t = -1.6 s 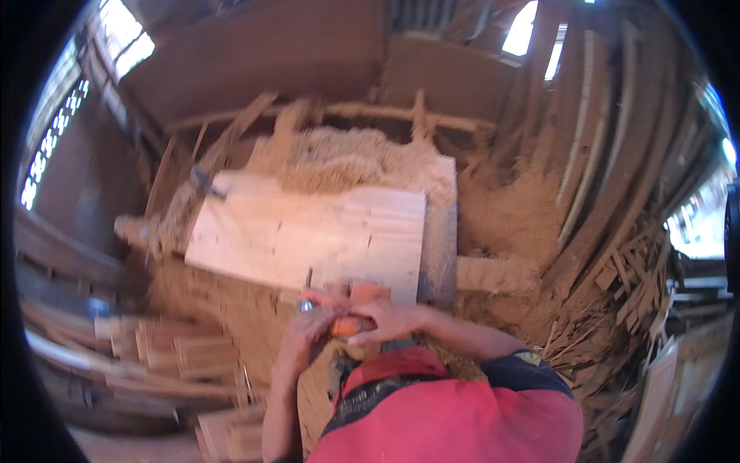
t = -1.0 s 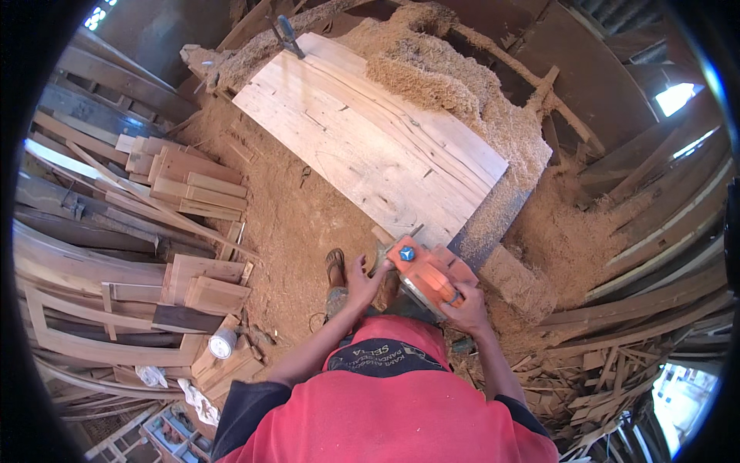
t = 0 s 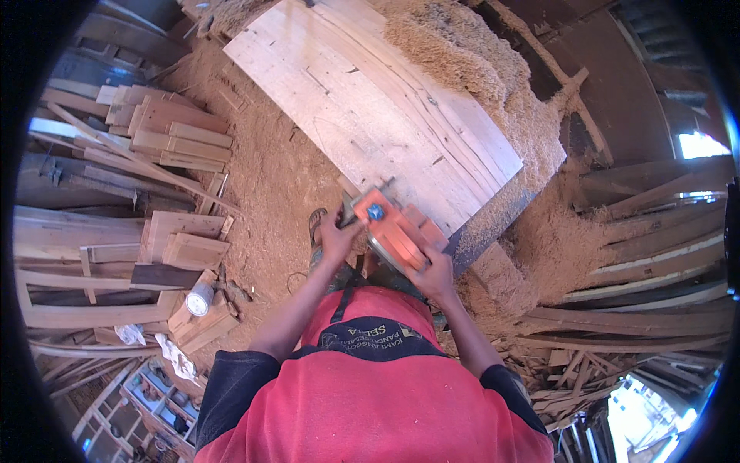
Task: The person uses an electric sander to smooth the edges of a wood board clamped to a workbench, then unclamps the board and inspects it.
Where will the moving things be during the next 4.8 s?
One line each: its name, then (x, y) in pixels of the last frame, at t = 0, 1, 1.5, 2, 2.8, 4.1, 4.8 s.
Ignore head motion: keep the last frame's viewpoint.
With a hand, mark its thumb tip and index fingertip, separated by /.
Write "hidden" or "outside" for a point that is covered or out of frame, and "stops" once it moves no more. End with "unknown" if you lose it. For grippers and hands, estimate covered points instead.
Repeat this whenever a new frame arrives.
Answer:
orange electric hand planer (sander): (397, 234) (439, 276) (387, 219) (323, 153) (239, 70) (433, 269) (303, 120)
left hand: (366, 223)/(344, 207) (411, 271)/(381, 253) (357, 210)/(334, 202) (297, 145)/(279, 147) (221, 71)/(214, 74) (405, 265)/(374, 247) (279, 119)/(265, 121)
right hand: (408, 264)/(413, 244) (453, 308)/(457, 295) (399, 248)/(405, 239) (322, 174)/(324, 142) (227, 75)/(235, 58) (451, 306)/(455, 296) (307, 144)/(313, 127)

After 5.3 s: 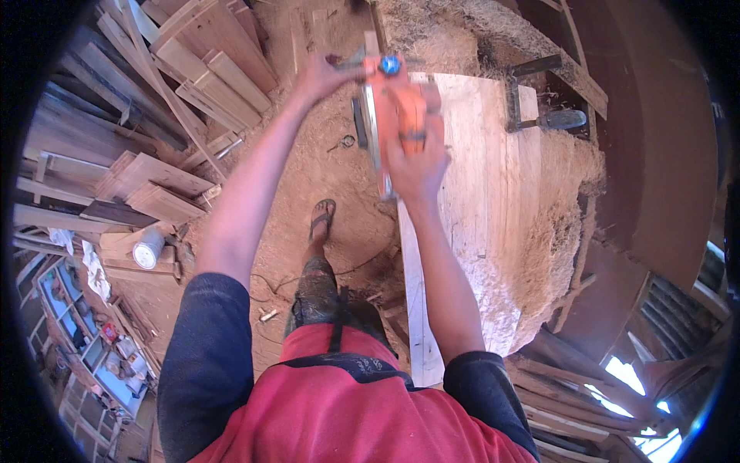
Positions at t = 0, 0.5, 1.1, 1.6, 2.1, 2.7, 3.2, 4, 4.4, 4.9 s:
orange electric hand planer (sander): (402, 106) (416, 187) (416, 398) (413, 346) (405, 189) (387, 117) (414, 379) (411, 327) (404, 190) (379, 72)
left hand: (369, 73)/(340, 61) (394, 133)/(370, 109) (402, 394)/(388, 373) (393, 329)/(372, 297) (374, 155)/(347, 126) (358, 43)/(349, 37) (400, 369)/(384, 348) (392, 308)/(370, 270) (376, 157)/(348, 122) (352, 19)/(340, 15)
right hand: (395, 134)/(408, 129) (415, 211)/(430, 201) (414, 415)/(418, 411) (411, 374)/(417, 370) (403, 235)/(412, 234) (380, 113)/(395, 102) (412, 398)/(422, 393) (410, 358)/(416, 353) (405, 238)/(411, 232) (380, 64)/(390, 62)

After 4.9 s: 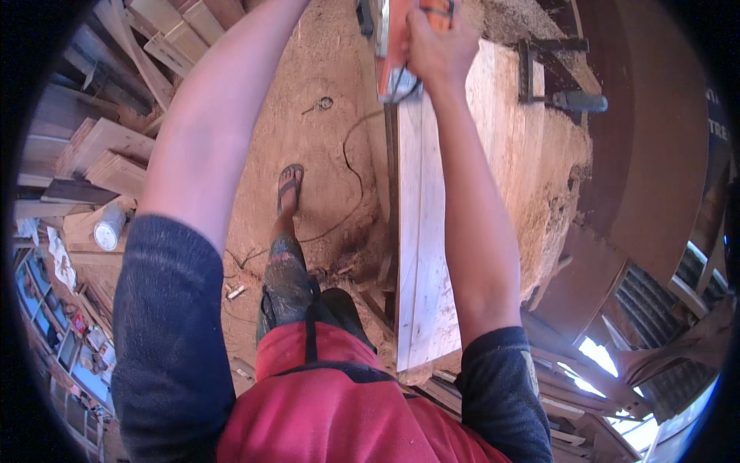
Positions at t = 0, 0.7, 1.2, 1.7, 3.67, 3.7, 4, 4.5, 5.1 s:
orange electric hand planer (sander): (405, 29) (402, 356) (410, 250) (418, 55) (402, 26) (412, 35) (416, 180) (399, 381) (404, 333)
left hand: outside (388, 349)/(374, 321) (386, 213)/(354, 164) (383, 8)/outside outside outside (388, 96)/(364, 60) (388, 379)/(376, 354) (386, 312)/(362, 261)
right hand: (418, 18)/(426, 19) (400, 382)/(406, 372) (407, 294)/(416, 290) (424, 68)/(432, 68) (431, 14)/(440, 12) outside (417, 197)/(429, 186) (396, 400)/(400, 396) (400, 360)/(407, 354)

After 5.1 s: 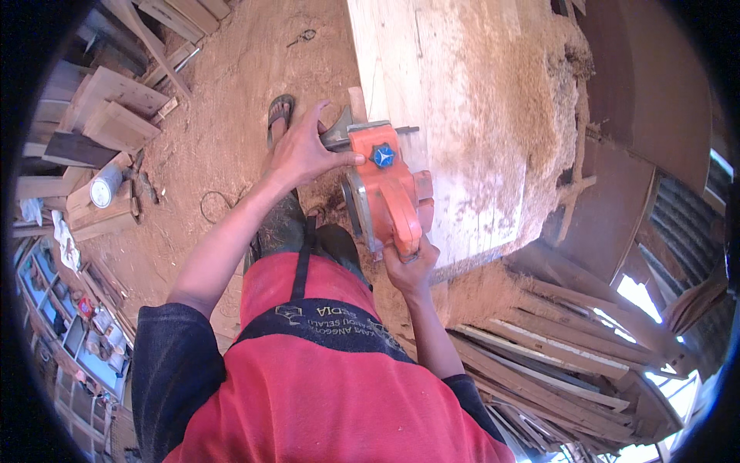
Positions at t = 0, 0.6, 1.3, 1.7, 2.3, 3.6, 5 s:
orange electric hand planer (sander): (387, 194) outside outside (399, 279) (392, 223) outside (377, 86)
left hand: (357, 161)/(324, 104) outside outside (379, 268)/(350, 236) (364, 198)/(332, 164) outside (346, 54)/(312, 37)
right hand: (388, 241)/(398, 231) outside outside (401, 317)/(407, 312) (392, 270)/(403, 259) outside (382, 128)/(392, 125)

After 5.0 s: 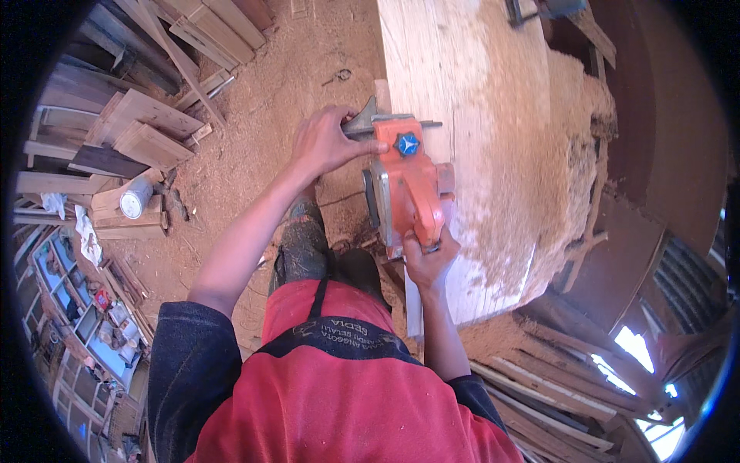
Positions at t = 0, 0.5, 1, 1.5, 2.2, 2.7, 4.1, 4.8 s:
orange electric hand planer (sander): (409, 188) outside (403, 43) (413, 331) (411, 254) (398, 41) (405, 86) (400, 22)
left hand: (382, 150)/(349, 118) outside outside (395, 320)/(377, 290) (385, 228)/(363, 185) (365, 13)/(345, 6) (382, 56)/(354, 26) outside
right hand: (410, 232)/(419, 228) outside (406, 36)/(414, 42) (410, 359)/(417, 354) (411, 299)/(418, 291) (402, 75)/(409, 76) (424, 141)/(425, 134) (414, 37)/(425, 43)

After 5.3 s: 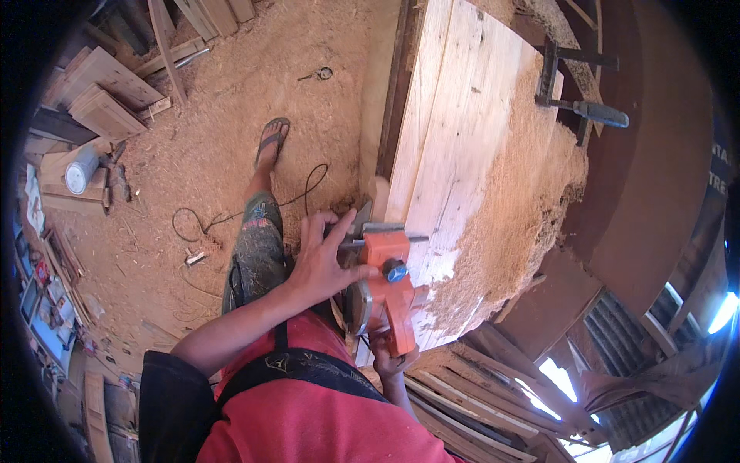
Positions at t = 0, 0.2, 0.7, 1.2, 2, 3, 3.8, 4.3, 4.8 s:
orange electric hand planer (sander): (387, 286) (406, 222) (449, 23) (383, 303) (368, 356) (363, 375) (401, 255) (362, 365) (374, 329)
left hand: (370, 276)/(350, 212) (386, 193)/(365, 121) outside (368, 265)/(357, 220) (356, 341)/(340, 310) (349, 372)/(339, 339) (400, 184)/(382, 152) (348, 356)/(338, 320) (358, 315)/(344, 264)
right hand: (379, 336)/(384, 331) (397, 282)/(401, 274) outside/(468, 10) (379, 334)/(388, 327) (364, 379)/(368, 373) (359, 396)/(363, 390) (405, 275)/(410, 271) (355, 390)/(362, 385) (363, 365)/(373, 357)

